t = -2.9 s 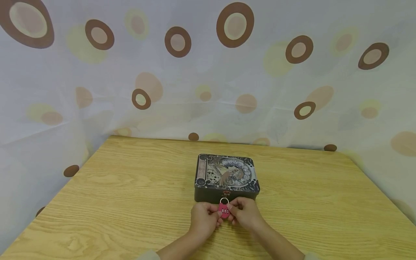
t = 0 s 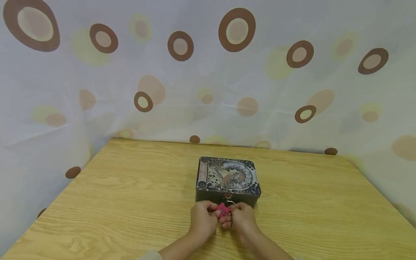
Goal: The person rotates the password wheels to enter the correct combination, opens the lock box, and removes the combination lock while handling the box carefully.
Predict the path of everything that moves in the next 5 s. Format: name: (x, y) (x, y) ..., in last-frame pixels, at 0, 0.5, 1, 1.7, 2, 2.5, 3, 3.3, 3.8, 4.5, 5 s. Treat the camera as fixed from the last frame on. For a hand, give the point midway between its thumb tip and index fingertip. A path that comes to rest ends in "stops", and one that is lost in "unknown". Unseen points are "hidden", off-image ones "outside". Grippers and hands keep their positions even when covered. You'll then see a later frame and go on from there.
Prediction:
pink combination padlock: (224, 210) (226, 210) (230, 214) (236, 217) (238, 219) (242, 219) (256, 220) (264, 219) (274, 212) (277, 206) (275, 203)
left hand: (224, 208) (226, 208) (230, 211) (236, 214) (237, 215) (242, 217) (255, 218) (264, 217) (272, 212) (280, 209) (279, 210)
right hand: (234, 206) (236, 205) (240, 206) (243, 210) (243, 212) (249, 208) (263, 210) (272, 210) (281, 206) (285, 199) (282, 198)

